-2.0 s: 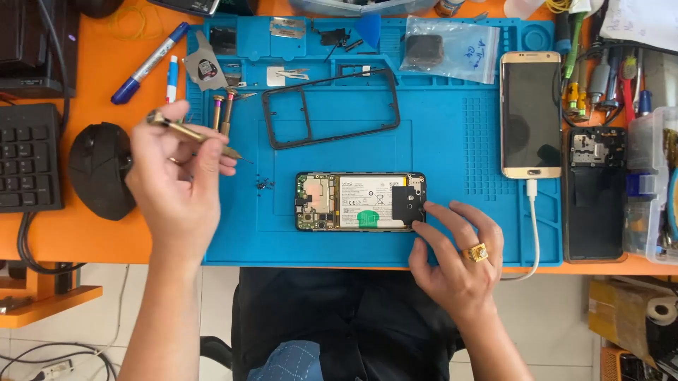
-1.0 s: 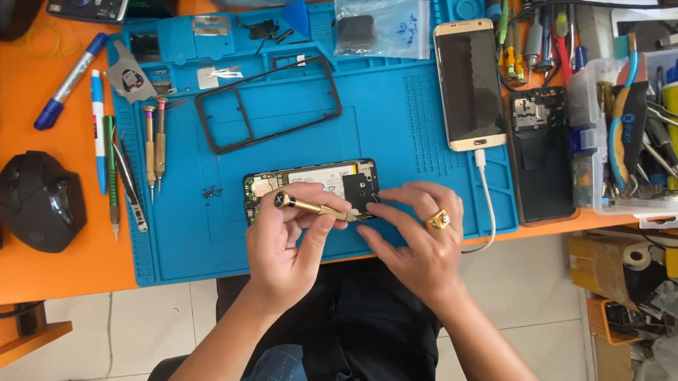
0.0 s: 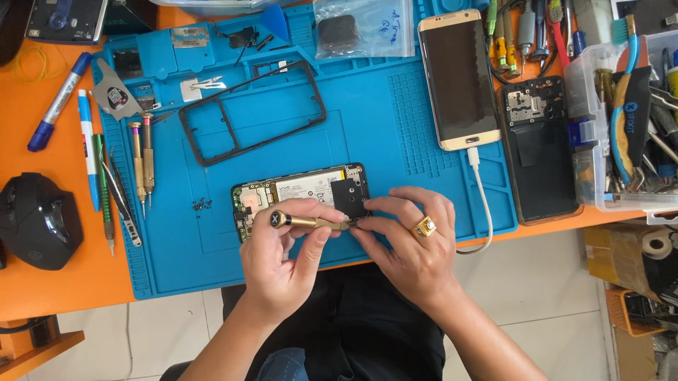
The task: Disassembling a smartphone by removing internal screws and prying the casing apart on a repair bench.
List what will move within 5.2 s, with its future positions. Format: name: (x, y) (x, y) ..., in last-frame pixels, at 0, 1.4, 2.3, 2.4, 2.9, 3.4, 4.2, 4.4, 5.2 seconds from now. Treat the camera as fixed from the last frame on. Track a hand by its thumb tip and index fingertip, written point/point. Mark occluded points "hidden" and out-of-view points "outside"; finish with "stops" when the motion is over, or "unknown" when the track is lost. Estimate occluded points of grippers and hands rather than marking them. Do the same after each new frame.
gold screwdriver with black cap: (311, 222) (324, 197) hidden hidden hidden hidden hidden hidden hidden
left hand: (324, 230)/(316, 211) (352, 195)/(328, 176) (354, 200)/(359, 188) (345, 192)/(361, 178) (353, 199)/(364, 182) (356, 203)/(359, 192) (357, 206)/(353, 190) (350, 207)/(357, 191) (354, 215)/(368, 203)
right hand: (351, 223)/(365, 224) (359, 213)/(363, 211) (355, 212)/(361, 210) (355, 212)/(363, 211) (353, 211)/(360, 209) (351, 211)/(363, 216) (350, 212)/(364, 215) (351, 209)/(363, 214) (361, 207)/(367, 211)

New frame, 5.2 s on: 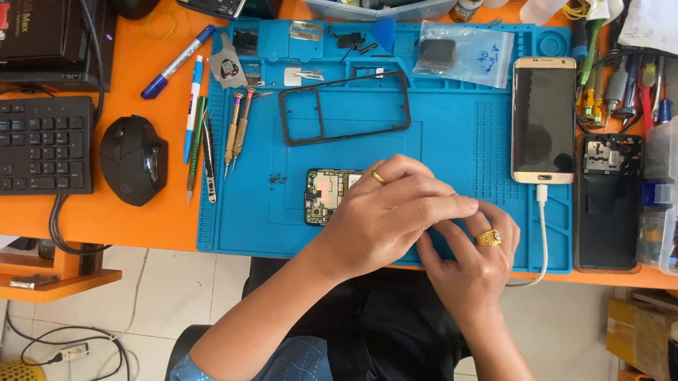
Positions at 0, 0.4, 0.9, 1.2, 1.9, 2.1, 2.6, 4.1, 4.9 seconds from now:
gold screwdriver with black cap: hidden (296, 164) (236, 152) (234, 151) (234, 151) (234, 151) (234, 151) (305, 188) (409, 148)
left hand: (451, 215)/(469, 206) (305, 161)/(288, 148) (234, 144)/(205, 124) (232, 144)/(203, 126) (228, 142)/(199, 126) (231, 141)/(204, 126) (227, 143)/(198, 127) (297, 176)/(269, 157) (416, 128)/(395, 111)
right hand: (430, 215)/(435, 220) (421, 219)/(418, 206) (423, 220)/(420, 213) (424, 220)/(423, 214) (425, 219)/(426, 213) (426, 219)/(425, 213) (427, 218)/(426, 212) (383, 206)/(394, 211) (431, 207)/(438, 211)

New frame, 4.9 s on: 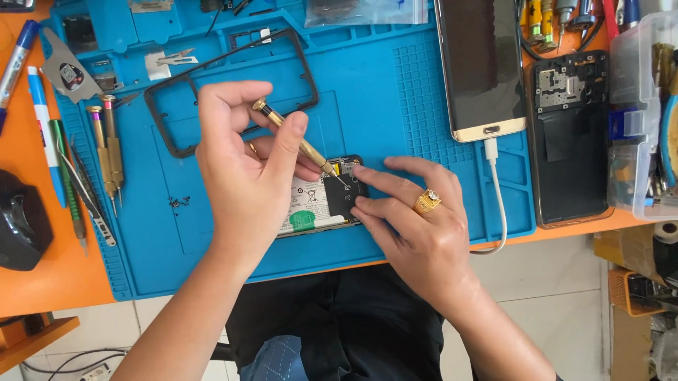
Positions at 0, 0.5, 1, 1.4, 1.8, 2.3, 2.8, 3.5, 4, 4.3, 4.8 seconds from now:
gold screwdriver with black cap: (300, 143) (301, 143) (319, 167) hidden hidden hidden (331, 186) (38, 192) (48, 205) (63, 195) (140, 210)
left hand: (300, 116)/(268, 97) (301, 117)/(270, 99) (329, 159)/(289, 138) (361, 215)/(351, 197) (351, 202)/(364, 197) (351, 206)/(372, 179) (342, 194)/(324, 162) (60, 190)/(51, 187) (68, 204)/(52, 191) (85, 195)/(69, 182) (162, 215)/(146, 203)
right hand: (355, 202)/(363, 206) (355, 202)/(362, 205) (356, 202)/(367, 207) (359, 203)/(369, 206) (360, 202)/(370, 206) (359, 204)/(370, 210) (355, 202)/(369, 206) (188, 185)/(203, 202) (173, 188)/(156, 176) (252, 187)/(235, 195) (277, 229)/(283, 217)

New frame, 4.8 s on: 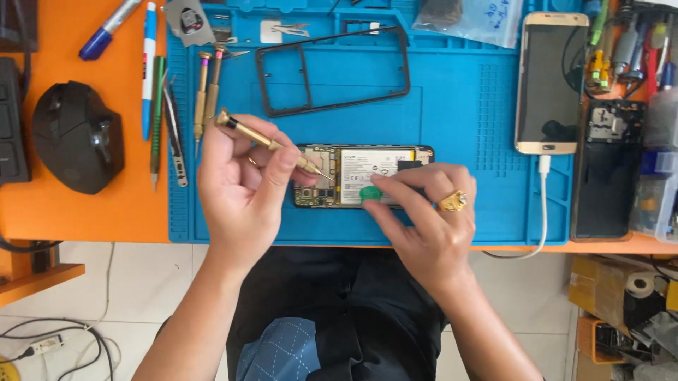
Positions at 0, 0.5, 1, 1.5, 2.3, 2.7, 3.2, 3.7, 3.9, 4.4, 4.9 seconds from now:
gold screwdriver with black cap: (270, 144) (337, 160) (343, 166) (345, 165) (421, 157) hidden hidden hidden hidden hidden hidden
left hand: (290, 151)/(273, 140) (357, 169)/(340, 155) (369, 177)/(350, 163) (372, 177)/(353, 161) (426, 169)/(427, 138) (464, 170)/(473, 156) (477, 166)/(486, 157) (480, 167)/(486, 155) (473, 165)/(497, 162) (485, 170)/(495, 160) (477, 162)/(498, 158)
right hand: (365, 192)/(377, 181) (377, 191)/(390, 192) (378, 187)/(392, 190) (378, 187)/(398, 194) (410, 191)/(435, 158) (412, 189)/(436, 158) (413, 187)/(437, 164) (414, 182)/(437, 171) (417, 179)/(444, 170) (413, 182)/(442, 177) (414, 181)/(440, 165)

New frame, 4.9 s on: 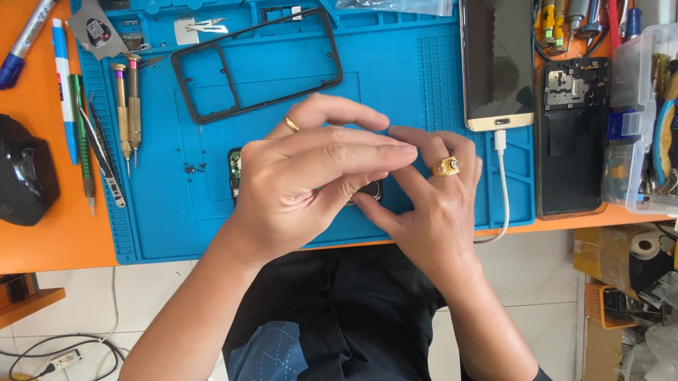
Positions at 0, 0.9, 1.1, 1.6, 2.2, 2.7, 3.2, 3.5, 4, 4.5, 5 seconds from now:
gold screwdriver with black cap: hidden hidden hidden hidden hidden (214, 234) (153, 282) (160, 275) (203, 215) (243, 215) (147, 241)
left hand: (389, 159)/(407, 153) (397, 185)/(405, 155) (391, 159)/(407, 148) (385, 163)/(407, 155) (390, 172)/(405, 160) (205, 266)/(180, 243) (142, 271)/(169, 286) (167, 263)/(168, 247) (202, 221)/(252, 213) (267, 217)/(288, 200) (167, 224)/(155, 195)
right hand: (353, 178)/(379, 159) (363, 173)/(381, 158) (417, 164)/(391, 158) (430, 165)/(403, 148) (381, 196)/(384, 136) (359, 197)/(395, 137) (361, 204)/(399, 146) (363, 210)/(399, 155) (367, 220)/(399, 162) (363, 215)/(398, 151) (365, 213)/(389, 155)

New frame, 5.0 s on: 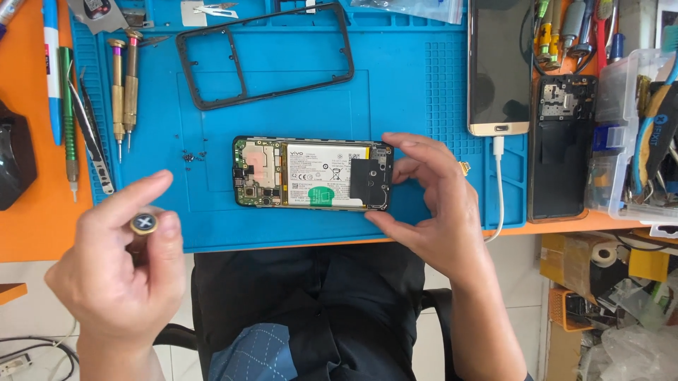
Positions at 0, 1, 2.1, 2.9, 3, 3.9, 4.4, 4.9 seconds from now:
gold screwdriver with black cap: (142, 229) (52, 241) (211, 106) (87, 133) (83, 153) (108, 178) (106, 177) (89, 200)
opened smartphone with exposed battery: (312, 174) (292, 161) (295, 184) (302, 183) (302, 183) (314, 146) (367, 155) (338, 173)
left hand: (165, 211)/(152, 180) (84, 210)/(84, 180) (232, 111)/(213, 101) (95, 147)/(92, 82) (88, 160)/(93, 106) (107, 169)/(112, 141) (109, 186)/(112, 154) (282, 215)/(290, 206)
right hand: (370, 209)/(402, 151) (381, 184)/(368, 152) (359, 208)/(362, 163) (352, 213)/(355, 170) (331, 218)/(337, 168) (303, 198)/(326, 89) (396, 156)/(356, 91) (337, 197)/(359, 105)

